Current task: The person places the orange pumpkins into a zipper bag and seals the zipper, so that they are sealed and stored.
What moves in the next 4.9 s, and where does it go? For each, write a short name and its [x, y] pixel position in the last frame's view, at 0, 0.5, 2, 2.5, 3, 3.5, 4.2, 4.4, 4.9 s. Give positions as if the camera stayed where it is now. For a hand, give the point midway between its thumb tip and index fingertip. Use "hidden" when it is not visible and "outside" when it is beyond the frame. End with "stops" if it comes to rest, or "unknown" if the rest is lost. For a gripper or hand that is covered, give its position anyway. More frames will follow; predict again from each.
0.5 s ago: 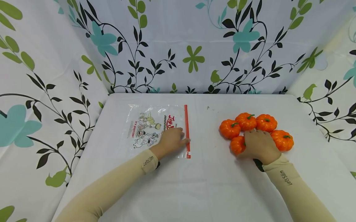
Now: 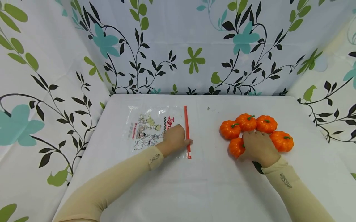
clear printed zipper bag with red seal: [154, 131] [154, 131] [151, 124] stops
small orange pumpkin: [238, 147] [231, 148] [189, 120] [186, 126] [184, 128] [177, 126] [170, 124] stops
left hand: [184, 141] [181, 140] [175, 130] [173, 128] [176, 130] stops
right hand: [238, 150] [232, 151] [187, 120] [184, 125] [183, 129] [180, 129] [179, 133] [188, 129] [211, 121]

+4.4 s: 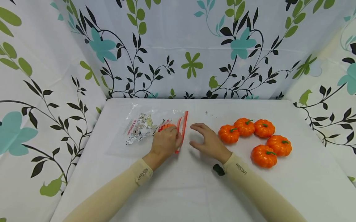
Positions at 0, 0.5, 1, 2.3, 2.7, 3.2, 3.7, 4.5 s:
small orange pumpkin: [229, 134] [229, 134] [229, 134] [225, 133] [217, 130] [206, 127] [199, 126] [189, 125]
right hand: [187, 134] [209, 125] [225, 130] [224, 132] [216, 130] [204, 127] [196, 127] [188, 125]

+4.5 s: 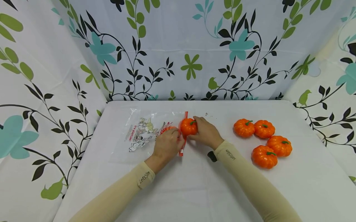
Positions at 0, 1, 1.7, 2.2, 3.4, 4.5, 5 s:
small orange pumpkin: [189, 126] [182, 125] [180, 126] [178, 125] [172, 124] stops
right hand: [188, 127] [183, 126] [187, 129] [183, 131] [205, 128] [238, 122] [239, 126]

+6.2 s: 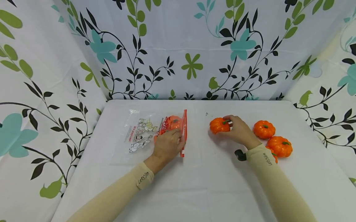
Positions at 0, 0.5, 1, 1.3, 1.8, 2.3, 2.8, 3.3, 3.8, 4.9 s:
small orange pumpkin: [220, 126] [196, 130] [189, 134] [187, 134] [185, 135] [186, 136] [181, 135] hidden hidden hidden
right hand: [218, 125] [194, 130] [185, 133] [184, 134] [182, 135] [188, 135] [183, 137] [180, 140] [191, 137] [249, 136]

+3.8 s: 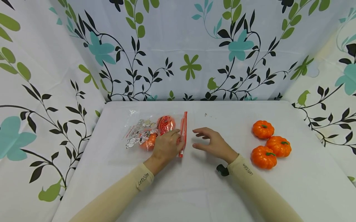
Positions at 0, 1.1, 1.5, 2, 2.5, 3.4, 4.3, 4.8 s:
small orange pumpkin: [264, 157] [264, 157] [264, 157] [264, 156] [261, 156] [227, 145] [195, 130] [189, 129]
right hand: [190, 138] [248, 136] [255, 149] [259, 156] [257, 155] [224, 144] [192, 130] [187, 128]

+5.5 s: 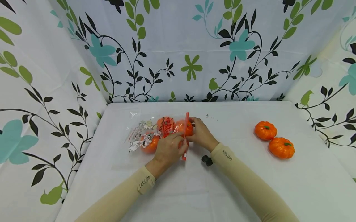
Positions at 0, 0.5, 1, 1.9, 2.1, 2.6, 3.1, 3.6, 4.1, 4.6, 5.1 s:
small orange pumpkin: [184, 128] [182, 129] [182, 128] [175, 126] stops
small orange pumpkin: [281, 148] [281, 148] [281, 148] [281, 148] [281, 148] [281, 148] [281, 148] [281, 148] [281, 147] [281, 147] [272, 147]
right hand: [183, 127] [191, 128] [188, 133] [188, 130] [198, 130] [231, 126] [264, 130] [278, 140] [280, 148] [281, 150] [268, 146]

